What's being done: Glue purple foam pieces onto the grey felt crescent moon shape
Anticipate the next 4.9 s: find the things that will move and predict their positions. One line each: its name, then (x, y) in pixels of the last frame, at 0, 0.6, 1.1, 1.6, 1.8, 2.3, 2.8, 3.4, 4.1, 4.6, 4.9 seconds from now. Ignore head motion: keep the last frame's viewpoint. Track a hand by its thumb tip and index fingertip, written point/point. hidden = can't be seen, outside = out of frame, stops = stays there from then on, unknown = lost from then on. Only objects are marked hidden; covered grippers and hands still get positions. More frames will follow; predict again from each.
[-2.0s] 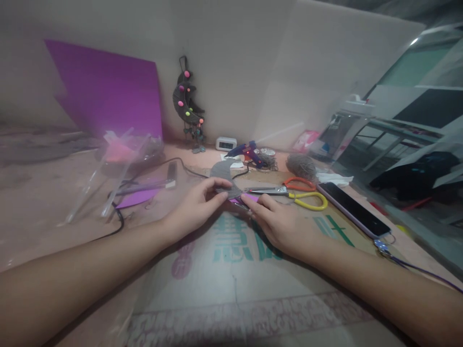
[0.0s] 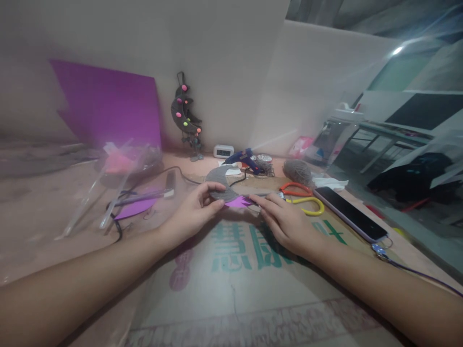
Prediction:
grey yarn-wrapped crescent with purple tip: (221, 186) (225, 190) (222, 193) (223, 189) (224, 188) (242, 191) (240, 192) (231, 204) (232, 208) (229, 200) (228, 197)
small metal thread snips: (250, 201) (251, 205) (268, 203) (270, 212) (267, 211) (274, 216) (280, 229) (268, 226) (263, 221) (271, 220) (270, 217)
left hand: (226, 201)/(225, 191) (212, 186)/(225, 192) (213, 186)/(217, 199) (225, 193)/(226, 199) (226, 196)/(227, 200) (215, 187)/(214, 193) (227, 198)/(225, 203) (228, 200)/(229, 207) (230, 204)/(229, 215) (229, 198)/(228, 205) (226, 195)/(227, 203)
right hand: (262, 212)/(248, 196) (263, 211)/(250, 199) (268, 205)/(268, 209) (263, 211)/(252, 209) (255, 211)/(248, 212) (262, 215)/(257, 217) (265, 224)/(262, 229) (249, 223)/(240, 218) (248, 222)/(247, 227) (252, 218)/(256, 225) (259, 212)/(247, 210)

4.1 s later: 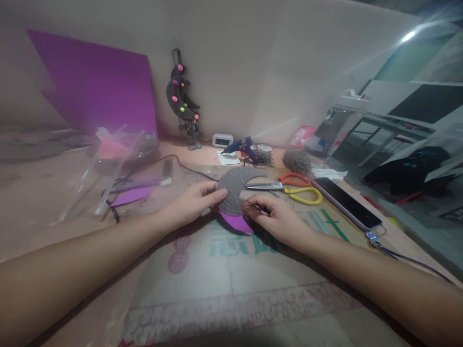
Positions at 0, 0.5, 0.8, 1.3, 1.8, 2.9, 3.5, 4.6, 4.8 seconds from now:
grey yarn-wrapped crescent with purple tip: (231, 197) (228, 188) (227, 185) (227, 187) (227, 188) (227, 188) (228, 188) (230, 194) (234, 201)
small metal thread snips: (262, 209) (269, 208) (269, 205) (268, 207) (268, 199) (273, 206) (277, 209) (273, 208) (273, 206)
left hand: (229, 192)/(227, 203) (227, 186)/(227, 193) (225, 183)/(225, 191) (224, 184)/(224, 192) (227, 183)/(224, 192) (228, 184)/(223, 193) (228, 185)/(227, 193) (230, 192)/(231, 183) (232, 202)/(232, 183)
right hand: (246, 210)/(246, 215) (250, 206)/(255, 213) (257, 201)/(246, 198) (251, 206)/(252, 208) (258, 196)/(250, 203) (254, 203)/(257, 216) (256, 202)/(262, 221) (254, 202)/(259, 213) (252, 202)/(256, 217)

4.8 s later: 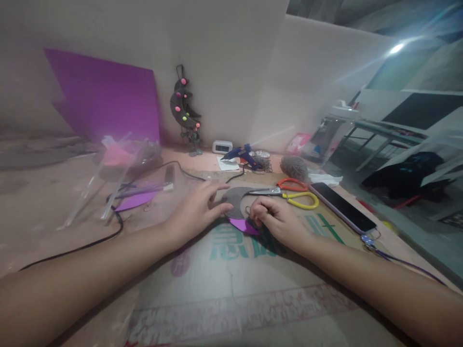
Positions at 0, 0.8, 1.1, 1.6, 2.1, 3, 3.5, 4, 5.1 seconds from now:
grey yarn-wrapped crescent with purple tip: (234, 205) (231, 206) (231, 206) (231, 206) (233, 205) (228, 196) (230, 198) (230, 197) (225, 187)
small metal thread snips: (271, 210) (272, 205) (262, 224) (260, 227) (254, 225) (260, 213) (259, 217) (258, 216) (262, 194)
left hand: (232, 207)/(232, 188) (215, 184)/(215, 193) (217, 186)/(215, 191) (214, 188)/(219, 186) (225, 202)/(229, 189) (220, 192)/(224, 192) (222, 193)/(225, 192) (227, 196)/(231, 196) (224, 190)/(227, 192)
right hand: (251, 207)/(255, 221) (256, 201)/(258, 214) (244, 227)/(252, 227) (242, 237)/(254, 230) (242, 231)/(247, 226) (248, 216)/(240, 208) (245, 219)/(238, 216) (249, 217)/(243, 221) (258, 197)/(249, 194)

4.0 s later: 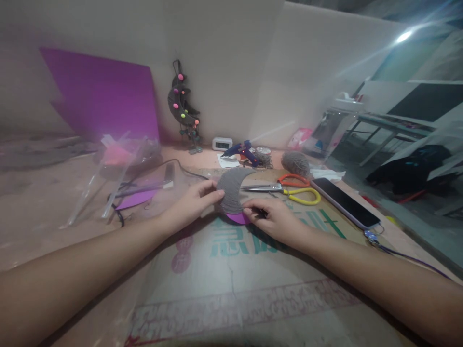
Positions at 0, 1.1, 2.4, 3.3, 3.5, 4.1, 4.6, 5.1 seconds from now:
grey yarn-wrapped crescent with purple tip: (230, 194) (225, 184) (227, 195) (229, 195) (229, 196) (230, 199) stops
small metal thread snips: (259, 212) (262, 190) (249, 208) (256, 200) (251, 204) (247, 208) (250, 206) (247, 209)
right hand: (249, 213)/(244, 217) (259, 193)/(249, 190) (252, 215)/(243, 205) (257, 208)/(248, 195) (251, 212)/(244, 198) (247, 214)/(242, 203) (249, 213)/(242, 198) (248, 216)/(243, 204)

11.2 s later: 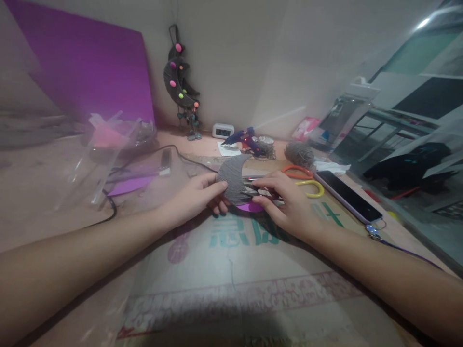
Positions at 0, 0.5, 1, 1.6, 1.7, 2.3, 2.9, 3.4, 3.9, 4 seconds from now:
small metal thread snips: (255, 194) (250, 196) (250, 196) (250, 197) (250, 197) (250, 198) (251, 196) (251, 196) (260, 189) (264, 176)
right hand: (256, 198)/(254, 186) (253, 201)/(248, 192) (252, 202)/(249, 193) (253, 203)/(249, 193) (252, 202)/(249, 194) (252, 202)/(249, 195) (253, 202)/(249, 190) (253, 201)/(249, 193) (259, 194)/(255, 183) (268, 180)/(263, 175)

